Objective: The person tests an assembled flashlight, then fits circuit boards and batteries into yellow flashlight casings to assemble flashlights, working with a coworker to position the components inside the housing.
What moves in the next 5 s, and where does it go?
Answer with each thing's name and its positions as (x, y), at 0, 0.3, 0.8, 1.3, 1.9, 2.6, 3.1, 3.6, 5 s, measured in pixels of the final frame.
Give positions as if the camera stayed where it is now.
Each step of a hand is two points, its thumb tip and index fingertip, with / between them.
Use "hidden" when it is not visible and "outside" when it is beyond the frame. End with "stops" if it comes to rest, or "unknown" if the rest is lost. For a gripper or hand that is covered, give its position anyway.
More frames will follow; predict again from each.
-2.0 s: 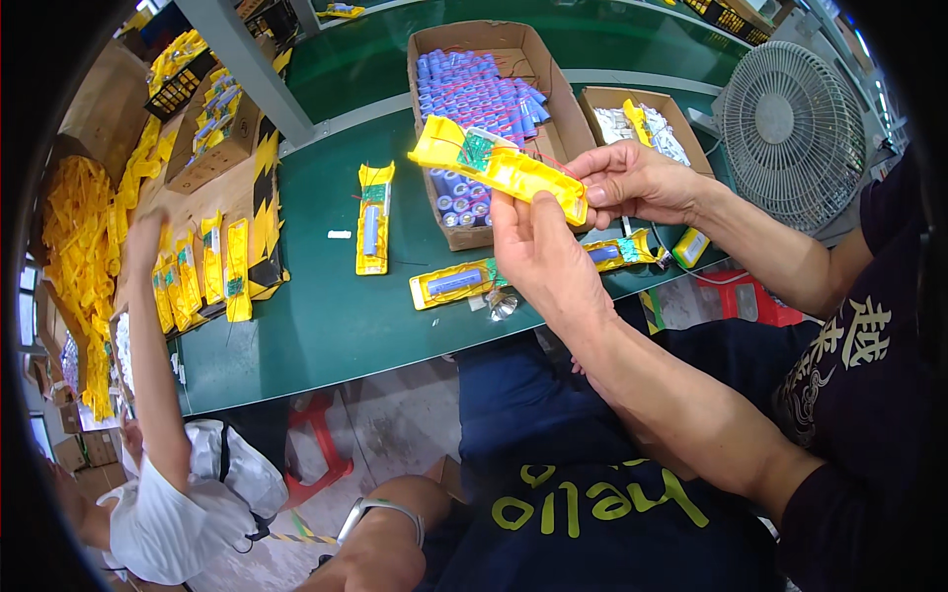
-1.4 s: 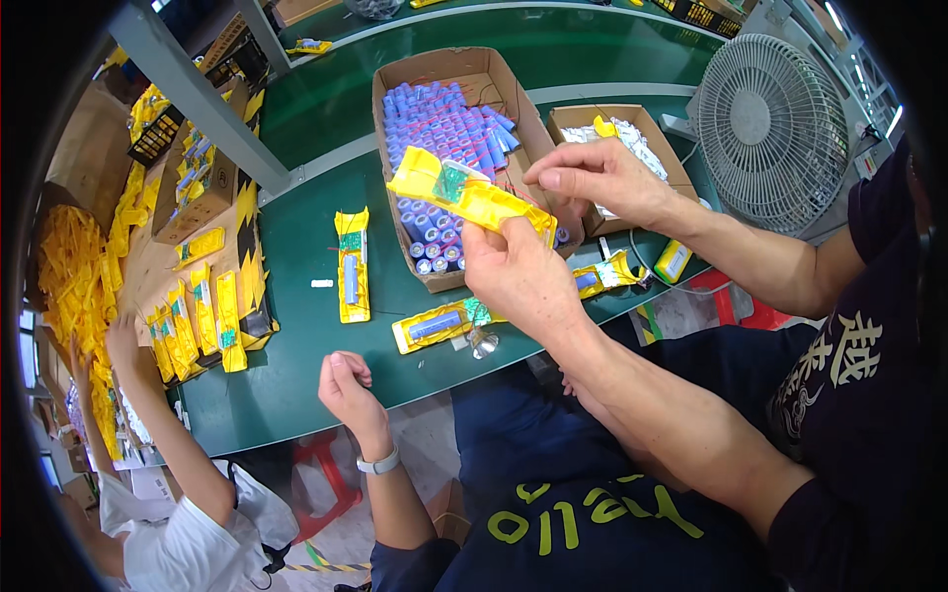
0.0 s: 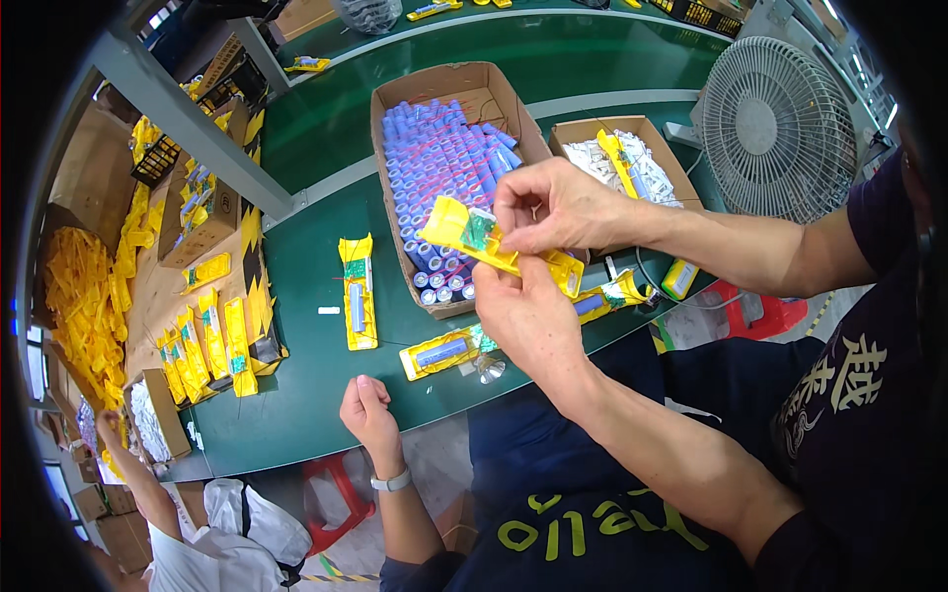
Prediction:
yellow flashlight casing: (492, 244) (483, 264) (484, 251) (492, 252) (481, 264) (484, 321) (511, 286) (515, 271) (500, 257)
purple cylindrical battery: (502, 158) (500, 157) (495, 151) (536, 250) (506, 261) (508, 321) (538, 285) (544, 274) (558, 264)
right hand: (525, 262)/(521, 251) (520, 270)/(507, 256) (520, 255)/(502, 241) (523, 289)/(514, 277) (519, 274)/(505, 254) (525, 313)/(504, 302) (569, 271)/(539, 265) (574, 265)/(548, 257) (585, 251)/(554, 250)

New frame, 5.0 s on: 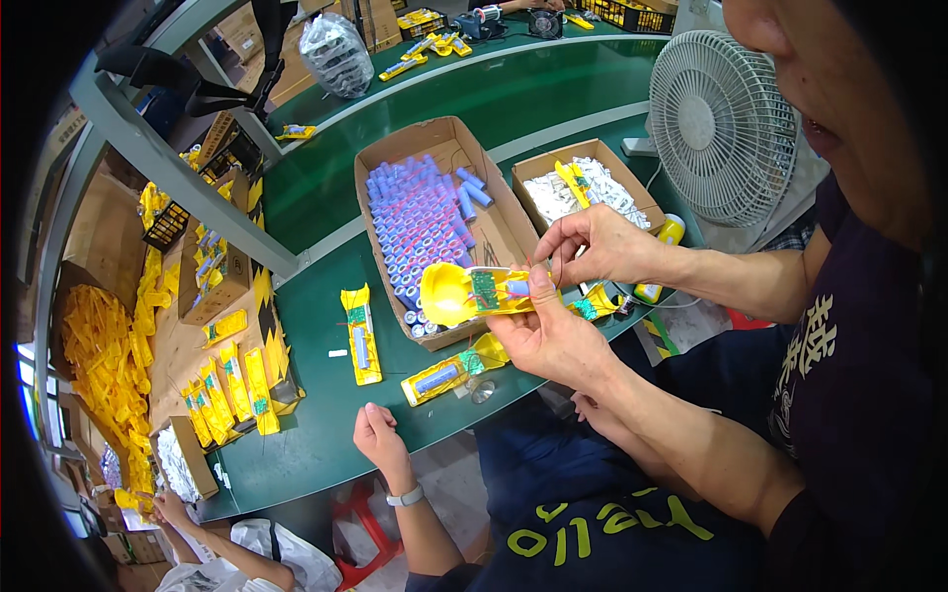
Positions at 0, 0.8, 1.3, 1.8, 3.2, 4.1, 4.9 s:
yellow flashlight casing: (486, 292) (468, 115) (477, 118) stops
purple cylindrical battery: (518, 289) (458, 116) hidden hidden (455, 157) stops
yellow flashlight casing: (261, 391) (261, 391) (261, 391) (279, 395) (420, 328) (426, 342) (464, 332)
left hand: (368, 403)/(387, 421) (373, 401)/(388, 420) (325, 450)/(349, 458) (319, 475)/(344, 481) (335, 430)/(357, 445) unknown
right hand: (541, 274)/(512, 277) (385, 409)/(398, 394) (394, 410)/(382, 401) (396, 387)/(371, 392) (440, 363)/(413, 348) (457, 345)/(444, 331) (477, 347)/(457, 336)

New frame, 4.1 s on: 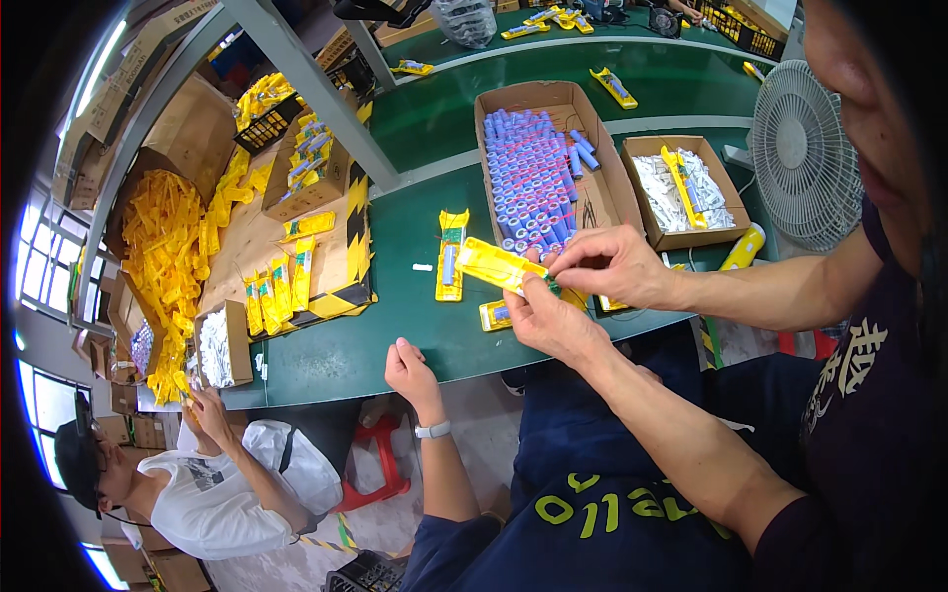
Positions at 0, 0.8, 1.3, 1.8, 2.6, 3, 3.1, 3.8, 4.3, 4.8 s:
yellow flashlight casing: (515, 272) (544, 282) (562, 275) (560, 274) (557, 272) (555, 275) (554, 276) (550, 281) (555, 295) (563, 314)
purple cylindrical battery: hidden (570, 215) (580, 172) (545, 261) (548, 256) (551, 267) (545, 259) (542, 270) (545, 286) (549, 306)
right hand: (549, 277)/(540, 261) (565, 286)/(550, 269) (584, 277)/(568, 261) (579, 276)/(558, 261) (585, 282)/(560, 256) (595, 285)/(562, 262) (592, 280)/(553, 259) (589, 286)/(544, 271) (596, 295)/(558, 274) (591, 307)/(562, 292)

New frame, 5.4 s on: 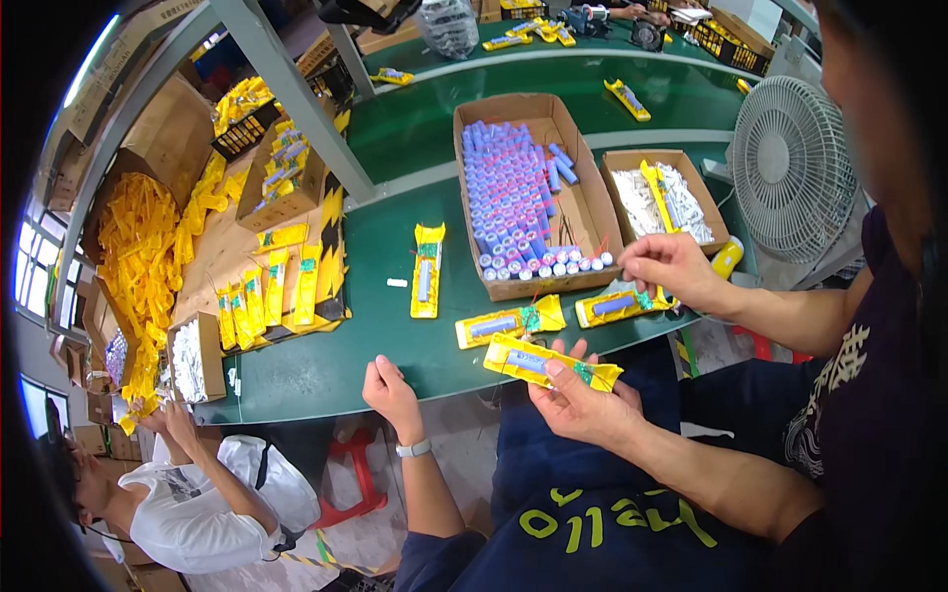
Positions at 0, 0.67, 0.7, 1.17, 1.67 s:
yellow flashlight casing: (550, 366) (611, 311) (613, 309) (604, 304) hidden
purple cylindrical battery: (532, 361) (599, 302) (602, 299) (593, 294) hidden
right hand: (566, 365)/(547, 357) (631, 314)/(612, 301) (633, 311)/(616, 297) (630, 315)/(616, 293) (636, 306)/(618, 289)

